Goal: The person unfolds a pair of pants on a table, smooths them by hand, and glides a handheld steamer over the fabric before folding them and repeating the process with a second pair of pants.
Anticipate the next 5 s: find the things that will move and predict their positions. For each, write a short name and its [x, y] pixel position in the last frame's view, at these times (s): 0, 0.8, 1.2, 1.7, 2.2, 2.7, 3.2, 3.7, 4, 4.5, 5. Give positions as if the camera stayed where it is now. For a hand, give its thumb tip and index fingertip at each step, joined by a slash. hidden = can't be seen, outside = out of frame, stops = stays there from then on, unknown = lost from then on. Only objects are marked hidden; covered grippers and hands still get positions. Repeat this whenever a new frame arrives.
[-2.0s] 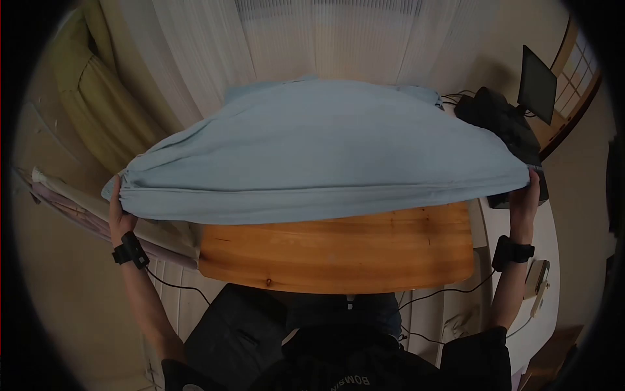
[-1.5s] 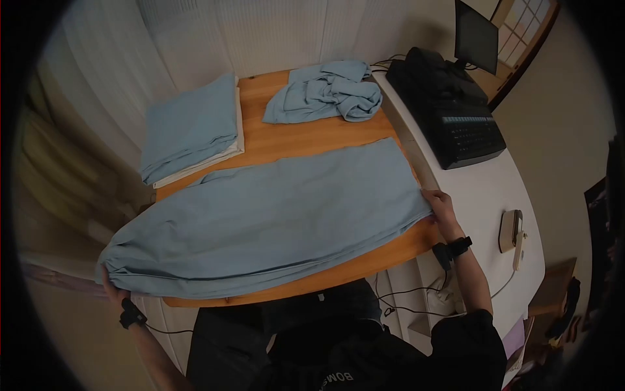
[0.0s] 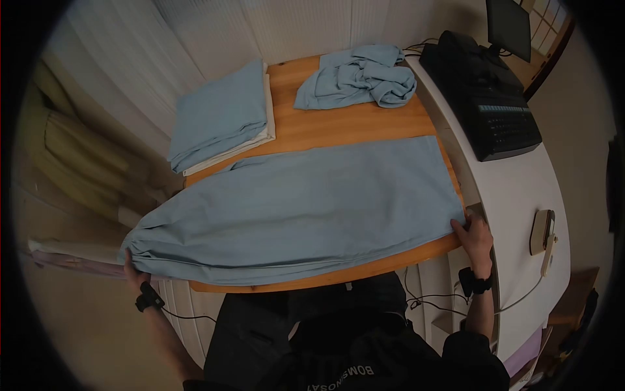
light blue pants: [303, 213] [330, 206] [339, 199] [279, 215] [282, 217] [276, 261] [158, 55] [211, 109] stops
light blue pants: [359, 80] [359, 80] [359, 80] [359, 80] [359, 80] [359, 80] [359, 80] [359, 80] [359, 80] [361, 76] [397, 173]
left hand: [125, 247]/[135, 241] [306, 250]/[301, 235] [344, 243]/[332, 226] [214, 258]/[222, 246] [235, 254]/[214, 248] [201, 275]/[213, 272] [85, 98]/[93, 97] [169, 173]/[170, 173] [205, 182]/[209, 180] [335, 142]/[316, 131] [342, 171]/[332, 165]
right hand: [455, 223]/[468, 220] [462, 211]/[462, 212] [486, 173]/[477, 168] [246, 266]/[240, 254] [356, 229]/[366, 216] [362, 244]/[356, 242] outside/[211, 4] [288, 179]/[290, 181] [346, 164]/[349, 156] [380, 152]/[380, 148] [425, 243]/[428, 230]

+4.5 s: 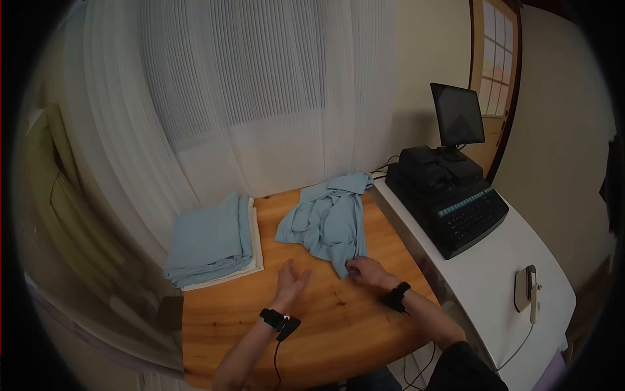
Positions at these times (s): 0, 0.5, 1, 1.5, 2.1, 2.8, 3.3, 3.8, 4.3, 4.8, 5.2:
light blue pants: [327, 220] [353, 295] [330, 322] [323, 279] [282, 306] [294, 340] [255, 268] [294, 326] [283, 331] [280, 300] [296, 336]
left hand: [313, 272]/[297, 263] [321, 295]/[312, 290] [290, 340]/[284, 335] [204, 298]/[199, 293] [199, 363]/[197, 358] [170, 368]/[177, 360] [92, 240]/[95, 228] [138, 342]/[145, 339] [151, 354]/[160, 350] [103, 310]/[108, 305] [137, 350]/[149, 348]
right hand: [354, 274]/[353, 271] [399, 342]/[401, 331] [350, 285]/[337, 256] [442, 177]/[436, 173] [375, 299]/[368, 282] [413, 329]/[418, 326] [431, 194]/[427, 188] [428, 316]/[425, 313] [466, 296]/[462, 290] [480, 212]/[474, 206] [450, 325]/[443, 322]

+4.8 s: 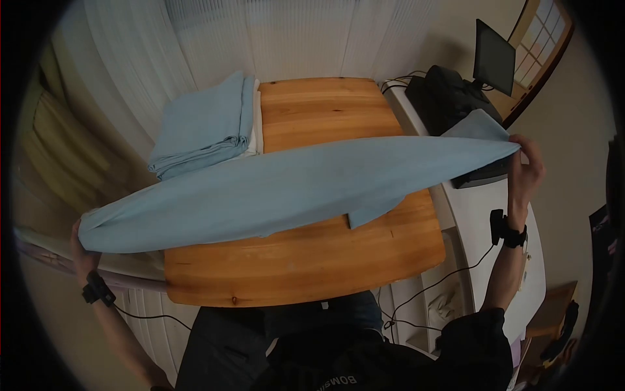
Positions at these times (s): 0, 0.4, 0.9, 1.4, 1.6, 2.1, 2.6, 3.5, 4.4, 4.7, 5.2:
light blue pants: [288, 191] [295, 237] [294, 236] [255, 232] [264, 232] [293, 230] [299, 230] [288, 222] [290, 224] [289, 225] [304, 228]
left hand: [81, 226]/[86, 218] [117, 267]/[130, 261] [138, 272]/[145, 271] [134, 284]/[137, 270] [145, 293]/[145, 276] [151, 231]/[152, 243] [166, 219]/[164, 221] [130, 196]/[126, 200] [151, 186]/[147, 190] [171, 196]/[158, 188] [195, 248]/[183, 237]
right hand: [516, 149]/[512, 141] [451, 258]/[446, 253] [447, 259]/[443, 254] [404, 135]/[404, 135] [436, 107]/[433, 107] [401, 178]/[405, 171] [452, 120]/[448, 116] [392, 141]/[394, 128] [404, 221]/[417, 196] [402, 222]/[412, 195] [398, 220]/[404, 196]

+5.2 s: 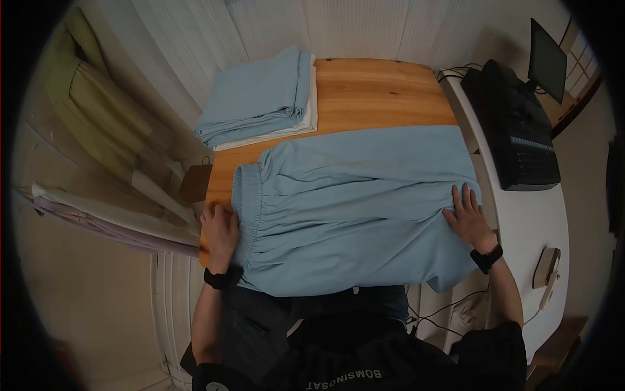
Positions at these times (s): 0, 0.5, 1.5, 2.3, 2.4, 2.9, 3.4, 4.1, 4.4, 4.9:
light blue pants: [352, 207] [355, 205] [369, 199] [359, 208] [363, 205] [365, 206] [368, 204] [358, 202] [343, 199] [330, 198]
cream handheld steamer: [547, 271] [547, 271] [545, 267] [398, 235] [314, 255] [466, 233] [286, 215] [311, 178] [296, 181] [442, 151]
right hand: [444, 213]/[454, 189] [386, 180]/[394, 152] [546, 257]/[562, 252] [411, 284]/[404, 275] [335, 296]/[330, 291] [464, 254]/[458, 254] [307, 244]/[304, 242] [317, 202]/[317, 204] [309, 195]/[307, 202] [439, 165]/[436, 169]

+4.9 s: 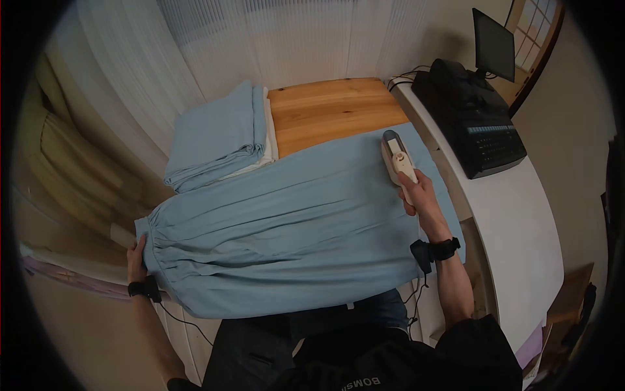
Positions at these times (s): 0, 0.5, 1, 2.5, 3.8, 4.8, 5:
light blue pants: [303, 225] [306, 228] [312, 226] [343, 219] [303, 230] [258, 224] [260, 212]
cream handheld steamer: [398, 160] [312, 196] [420, 162] [399, 233] [537, 246] stops
left hand: [147, 237]/[150, 237] [129, 260]/[131, 259] [149, 237]/[145, 228] [256, 245]/[243, 217] [312, 251]/[303, 226] [98, 232]/[97, 224] [99, 229]/[100, 224]
right hand: [399, 174]/[397, 178] [336, 206]/[331, 214] [430, 180]/[425, 182] [426, 253]/[418, 253] [540, 255]/[559, 248] [405, 101]/[403, 93] [455, 81]/[456, 76]

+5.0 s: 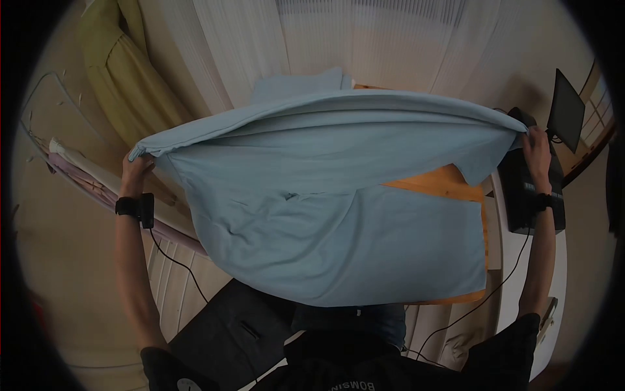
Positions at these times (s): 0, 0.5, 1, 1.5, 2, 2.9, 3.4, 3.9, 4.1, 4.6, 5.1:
light blue pants: [332, 191] [353, 243] [380, 244] [369, 245] [375, 244] [361, 204] [350, 223] [356, 223] [382, 229] [394, 232] [390, 230]
left hand: [148, 153]/[150, 149] [177, 229]/[184, 224] [196, 235]/[204, 235] unknown
right hand: [528, 134]/[530, 129] [479, 290]/[483, 278] [494, 274]/[493, 271] [476, 287]/[482, 286] [513, 255]/[511, 251] [559, 201]/[556, 196] [492, 259]/[494, 260] [495, 251]/[500, 253] [517, 228]/[515, 236] [515, 239]/[511, 241] [483, 274]/[489, 272]

